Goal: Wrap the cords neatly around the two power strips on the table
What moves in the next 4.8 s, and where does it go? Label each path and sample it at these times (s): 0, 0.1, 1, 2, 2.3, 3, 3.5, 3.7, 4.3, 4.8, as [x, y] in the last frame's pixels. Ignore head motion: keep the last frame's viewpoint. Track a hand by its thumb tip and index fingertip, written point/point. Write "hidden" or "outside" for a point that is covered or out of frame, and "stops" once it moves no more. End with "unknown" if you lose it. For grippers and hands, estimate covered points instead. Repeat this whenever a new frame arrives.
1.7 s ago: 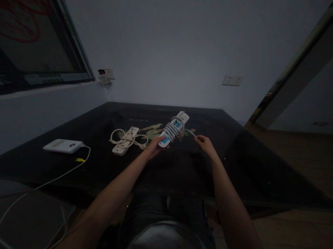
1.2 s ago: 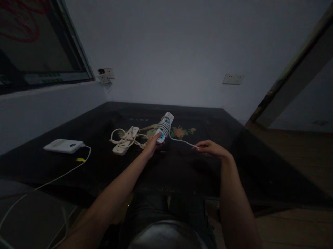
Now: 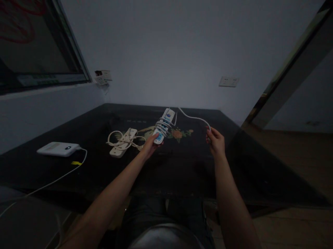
white power strip with blue sockets and cord: [164, 127] [163, 127] [166, 126] [185, 165] [179, 139] [160, 128] [173, 140] [182, 152] [180, 140] [173, 131]
left hand: [160, 134]/[161, 136] [160, 134]/[160, 137] [159, 134]/[161, 135] [170, 161]/[171, 165] [164, 145]/[169, 147] [158, 133]/[159, 135] [168, 145]/[166, 147] [172, 155]/[172, 155] [164, 146]/[170, 148] [164, 137]/[166, 136]
right hand: [207, 131]/[206, 127] [210, 130]/[210, 126] [196, 137]/[195, 134] [205, 132]/[204, 128] [188, 142]/[187, 142] [183, 157]/[179, 155] [209, 141]/[205, 137] [208, 133]/[207, 128] [201, 136]/[200, 133] [188, 160]/[182, 158]

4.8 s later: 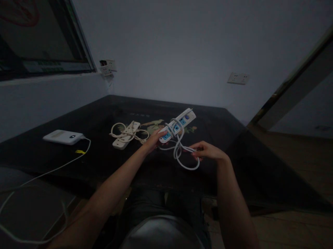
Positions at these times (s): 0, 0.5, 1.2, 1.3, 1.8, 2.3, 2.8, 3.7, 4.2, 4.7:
white power strip with blue sockets and cord: [177, 126] [174, 127] [181, 143] [182, 144] [169, 117] [170, 130] [184, 151] [173, 124] [168, 126] [176, 138]
left hand: [167, 132]/[170, 131] [168, 133]/[168, 133] [171, 139]/[167, 139] [169, 138]/[167, 139] [155, 121]/[159, 124] unknown
right hand: [191, 156]/[184, 154] [191, 156]/[183, 153] [211, 130]/[210, 124] [211, 130]/[209, 125] [190, 152]/[185, 149] [218, 144]/[210, 141] [208, 131]/[207, 126] [193, 154]/[186, 152] [199, 147]/[194, 145] [197, 134]/[195, 130]

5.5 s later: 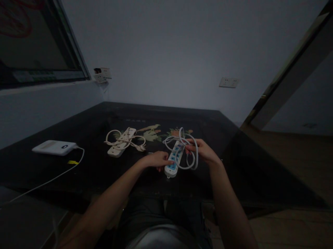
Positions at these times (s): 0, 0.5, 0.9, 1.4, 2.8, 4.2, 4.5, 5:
white power strip with blue sockets and cord: [175, 158] [173, 161] [169, 159] stops
left hand: [174, 163]/[168, 164] [164, 137]/[170, 141] [165, 140]/[167, 136] [165, 140]/[167, 137] [175, 157]/[177, 148] [164, 140]/[160, 140] [166, 141]/[163, 140] [156, 129]/[155, 133]
right hand: [186, 147]/[182, 146] [184, 150]/[179, 147] [187, 153]/[182, 149] [186, 151]/[185, 149] [199, 137]/[196, 134] [185, 159]/[184, 159] [185, 159]/[182, 158] [204, 160]/[199, 157]

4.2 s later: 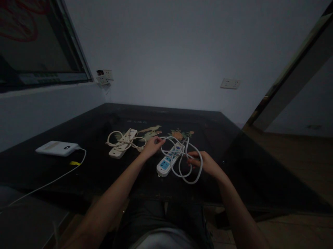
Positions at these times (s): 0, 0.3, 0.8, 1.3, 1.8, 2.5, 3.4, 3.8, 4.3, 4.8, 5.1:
white power strip with blue sockets and cord: [171, 159] [171, 158] [171, 159] [170, 158] [169, 159] [170, 158] [172, 156] [173, 157] [173, 154] [165, 141] [172, 147]
left hand: [165, 141]/[162, 141] [168, 142]/[164, 142] [157, 130]/[156, 134] [163, 135]/[163, 135] [171, 144]/[172, 140] [161, 144]/[165, 137] [168, 169]/[169, 152] [166, 171]/[165, 154] [166, 165]/[165, 153] [157, 158]/[153, 141] [160, 166]/[157, 146]
right hand: [187, 160]/[185, 160] [187, 161]/[183, 159] [206, 162]/[201, 158] [185, 145]/[182, 144] [184, 148]/[181, 146] [223, 168]/[220, 164] [225, 178]/[223, 171] [233, 176]/[228, 169] [310, 221]/[275, 217] [274, 178]/[271, 182] [234, 176]/[228, 172]

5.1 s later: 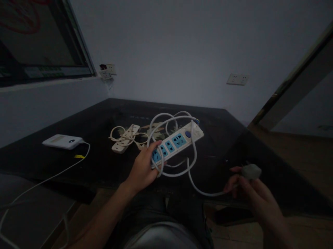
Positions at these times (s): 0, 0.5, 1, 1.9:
white power strip with blue sockets and cord: [175, 144] [203, 190] [204, 198] [188, 132]
left hand: [162, 163]/[160, 143] [169, 201]/[178, 178] [170, 210]/[179, 183] [171, 162]/[167, 135]
right hand: [240, 176]/[233, 171] [215, 171]/[204, 168] [192, 164]/[193, 154] [168, 165]/[175, 152]

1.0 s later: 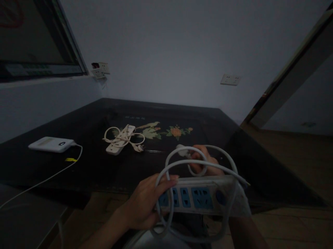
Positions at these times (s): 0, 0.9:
white power strip with blue sockets and cord: [200, 196] [183, 132]
left hand: [167, 210]/[175, 183] [167, 162]/[163, 135]
right hand: [188, 163]/[189, 153] [164, 165]/[171, 152]

